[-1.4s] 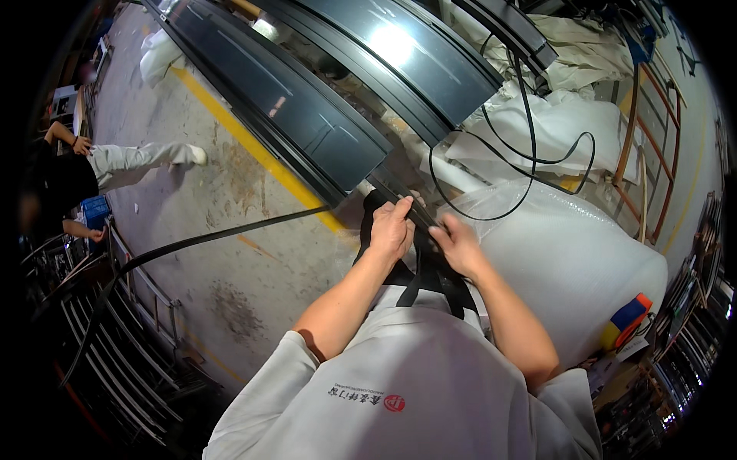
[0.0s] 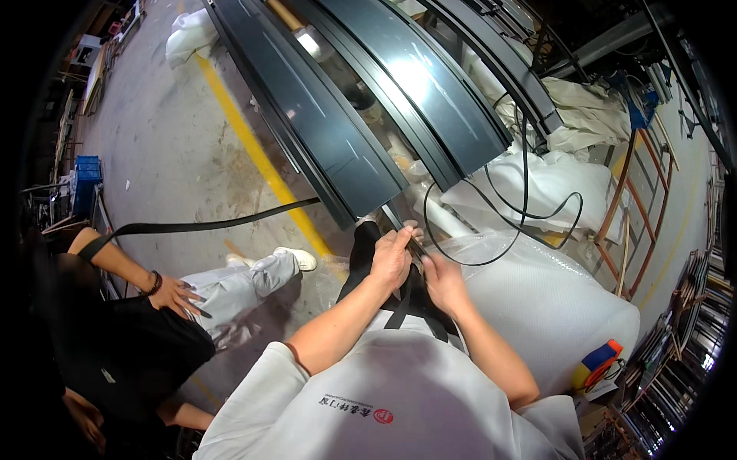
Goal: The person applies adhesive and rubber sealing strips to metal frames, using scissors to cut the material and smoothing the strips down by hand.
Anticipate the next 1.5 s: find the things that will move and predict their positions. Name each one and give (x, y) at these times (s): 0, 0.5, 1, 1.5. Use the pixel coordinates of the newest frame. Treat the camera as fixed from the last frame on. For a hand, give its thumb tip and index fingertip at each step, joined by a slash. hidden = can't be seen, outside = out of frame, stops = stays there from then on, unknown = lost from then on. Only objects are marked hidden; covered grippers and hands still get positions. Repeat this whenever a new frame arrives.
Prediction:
black rubber sealing strip: (417, 250) (404, 246) (406, 255) (422, 224)
left hand: (407, 223)/(412, 222) (382, 216)/(388, 210) (380, 227)/(386, 220) (378, 227)/(385, 222)
right hand: (422, 264)/(429, 259) (419, 267)/(422, 272) (423, 269)/(433, 265) (439, 240)/(448, 241)

